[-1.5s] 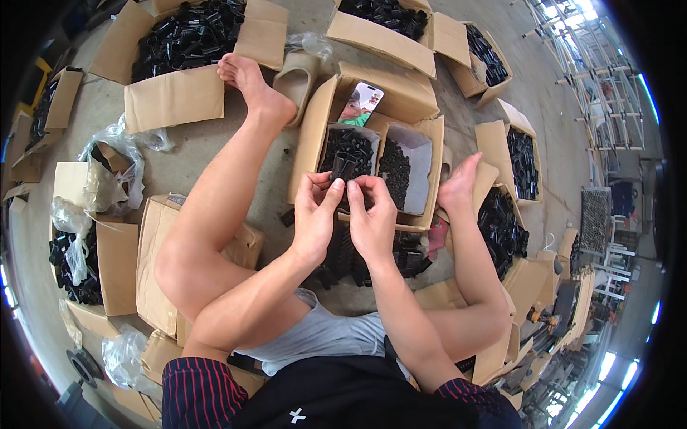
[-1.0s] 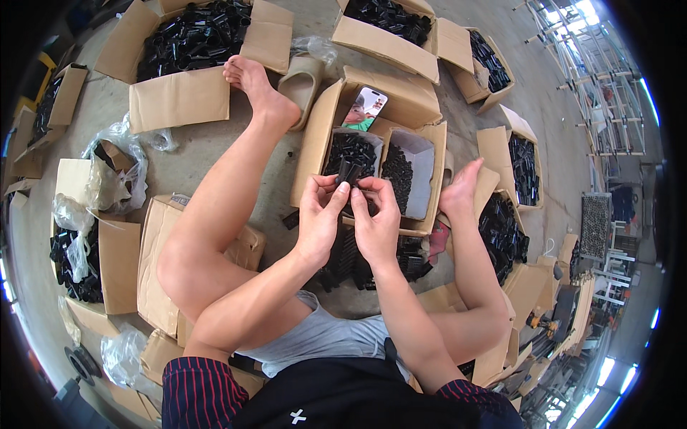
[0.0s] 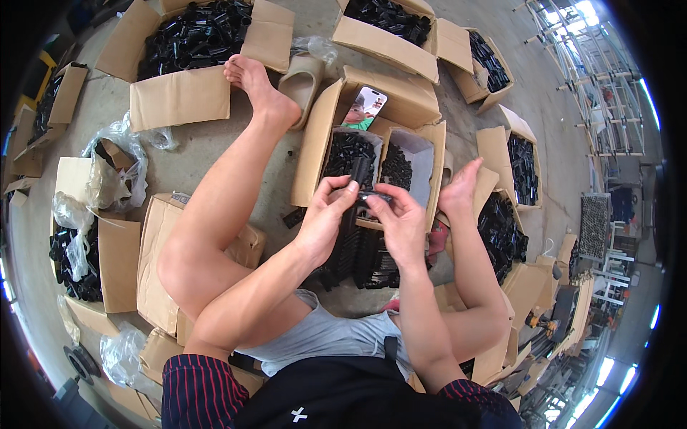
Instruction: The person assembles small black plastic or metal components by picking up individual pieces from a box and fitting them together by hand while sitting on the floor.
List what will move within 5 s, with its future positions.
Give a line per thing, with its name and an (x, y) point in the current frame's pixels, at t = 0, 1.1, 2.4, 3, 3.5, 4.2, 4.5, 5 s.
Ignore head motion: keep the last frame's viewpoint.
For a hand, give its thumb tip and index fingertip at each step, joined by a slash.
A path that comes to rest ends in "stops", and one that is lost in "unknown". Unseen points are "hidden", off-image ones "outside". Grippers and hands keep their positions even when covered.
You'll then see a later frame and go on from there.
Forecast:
black metal pipe joint assembly: (361, 184) (331, 158) (331, 190) (332, 194) (343, 160) (348, 160) (352, 155) (345, 160)
left hand: (353, 186)/(351, 178) (311, 188)/(311, 160) (311, 208)/(315, 164) (318, 203)/(318, 178) (326, 189)/(310, 165) (338, 175)/(342, 174) (341, 176)/(341, 172) (334, 176)/(335, 176)
right hand: (371, 198)/(375, 188) (388, 184)/(388, 175) (336, 190)/(335, 183) (342, 195)/(337, 188) (407, 164)/(407, 161) (381, 190)/(386, 184) (383, 191)/(389, 186) (381, 193)/(383, 188)

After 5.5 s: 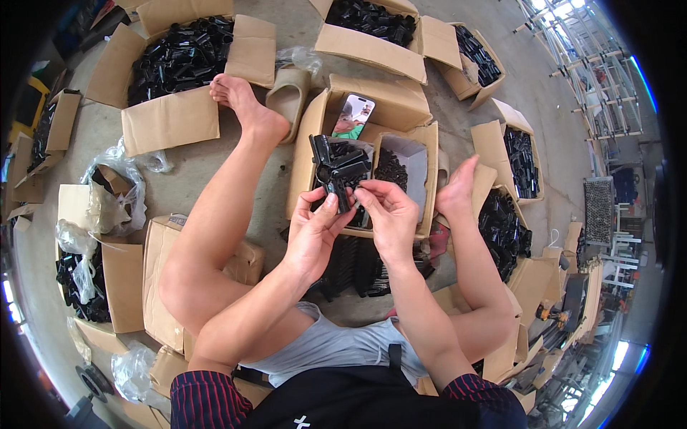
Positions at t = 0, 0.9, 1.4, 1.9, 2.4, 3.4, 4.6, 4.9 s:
left hand: (331, 197)/(325, 195) (343, 203)/(330, 195) (343, 205)/(330, 195) (344, 206)/(331, 196) (337, 208)/(325, 197) stops
right hand: (359, 193)/(362, 181) (355, 196)/(356, 188) (357, 197)/(356, 191) (357, 197)/(357, 192) (350, 197)/(351, 195) (348, 198)/(348, 194) (347, 194)/(351, 198) (347, 197)/(353, 198)

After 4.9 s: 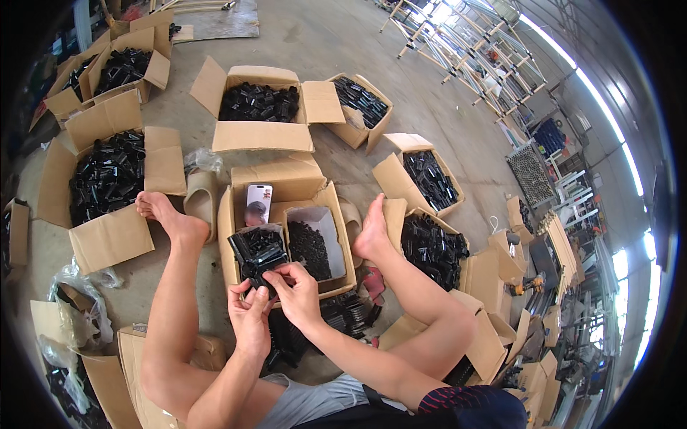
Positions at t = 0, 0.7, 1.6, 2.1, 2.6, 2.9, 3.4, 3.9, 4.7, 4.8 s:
black metal pipe joint assembly: (255, 263) (263, 261) (267, 260) (268, 261) (267, 263) (267, 264) (268, 271) (275, 273) (264, 278) (291, 275)
left hand: (263, 289)/(249, 285) (267, 289)/(253, 282) (270, 289)/(256, 283) (271, 291)/(257, 284) (271, 292)/(257, 285) (272, 293)/(257, 285) (276, 296)/(260, 289) (277, 297)/(264, 290) stops
right hand: (267, 275)/(273, 275) (274, 276)/(274, 273) (278, 279)/(276, 272) (280, 280)/(279, 274) (279, 281)/(277, 275) (278, 279)/(278, 277) (281, 285)/(283, 284) (284, 286)/(285, 284) stops

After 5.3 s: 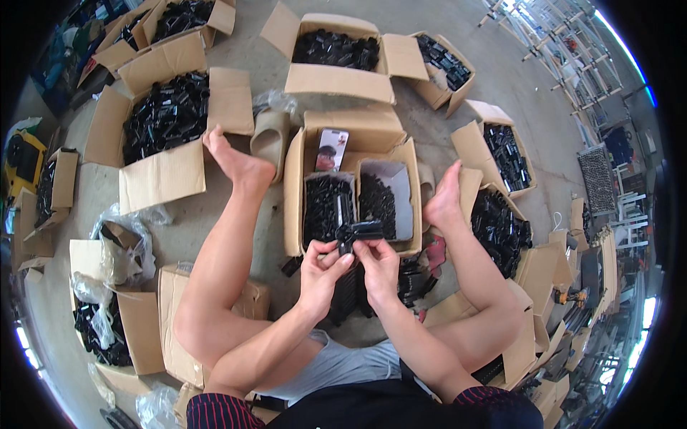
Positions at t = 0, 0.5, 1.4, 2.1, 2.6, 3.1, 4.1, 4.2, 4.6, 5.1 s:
black metal pipe joint assembly: (349, 231) (352, 237) (409, 282) hidden hidden hidden hidden hidden hidden hidden
left hand: (347, 257)/(334, 248) (351, 259)/(343, 252) (337, 239)/(340, 239) (321, 231)/(323, 230) (340, 308)/(334, 295) (346, 308)/(340, 298) (347, 307)/(345, 299) (347, 308)/(345, 300) (348, 308)/(346, 300) (374, 327)/(363, 316)
right hand: (357, 242)/(357, 243) (373, 241)/(372, 234) (429, 268)/(428, 264) (336, 321)/(334, 299) (405, 297)/(406, 287) (405, 296)/(404, 290) (405, 297)/(407, 287) (405, 298)/(407, 287) (405, 299)/(406, 291) (382, 315)/(380, 306)

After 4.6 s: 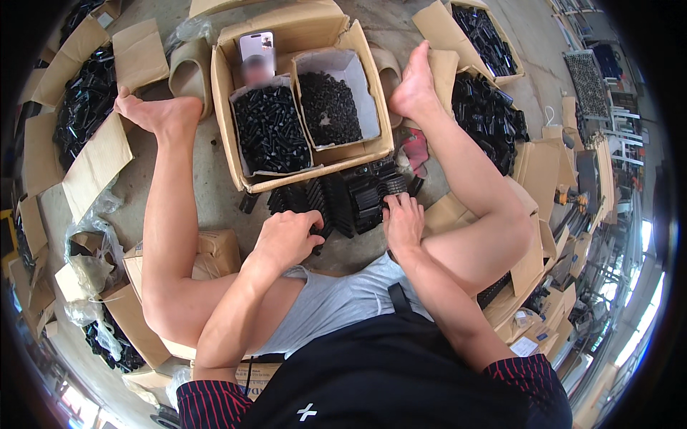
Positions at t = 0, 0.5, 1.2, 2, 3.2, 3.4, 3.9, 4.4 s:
black metal pipe joint assembly: hidden (344, 241) (354, 187) (360, 188) (181, 123) (249, 129) (283, 166) (281, 166)
left hand: (319, 237)/(315, 227) (353, 255)/(341, 241) (350, 223)/(351, 203) (352, 229)/(355, 207) (206, 143)/(170, 126) (242, 169)/(212, 127) (275, 190)/(261, 140) (277, 190)/(260, 139)
right hand: (388, 210)/(388, 200) (361, 238)/(356, 227) (362, 184)/(370, 171) (360, 188)/(362, 174) (285, 140)/(286, 134) (305, 119)/(297, 110) (294, 152)/(288, 147) (298, 155)/(289, 152)

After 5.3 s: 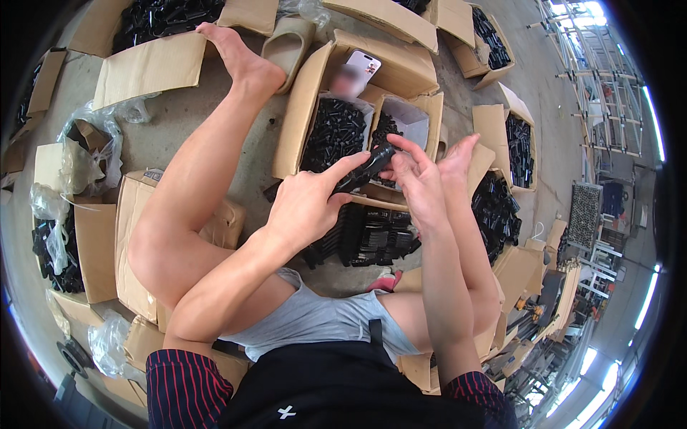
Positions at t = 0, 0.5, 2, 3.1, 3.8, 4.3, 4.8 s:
black metal pipe joint assembly: (364, 171) (370, 178) (383, 226) hidden hidden hidden hidden
black metal joint half: hidden hidden hidden (302, 246) (332, 256) (358, 231) (358, 184)
black metal clamp piece: hidden hidden hidden hidden hidden (404, 242) (388, 198)
left hand: (345, 198)/(362, 156) (353, 210)/(366, 162) (360, 228)/(384, 215) (293, 246)/(296, 230) (337, 273)/(340, 245) (359, 250)/(360, 229) (364, 204)/(366, 193)
right hand: (394, 155)/(387, 139) (394, 163)/(392, 145) (391, 225)/(402, 212) (333, 262)/(334, 255) (321, 250)/(322, 244) (390, 237)/(401, 228) (372, 191)/(380, 185)

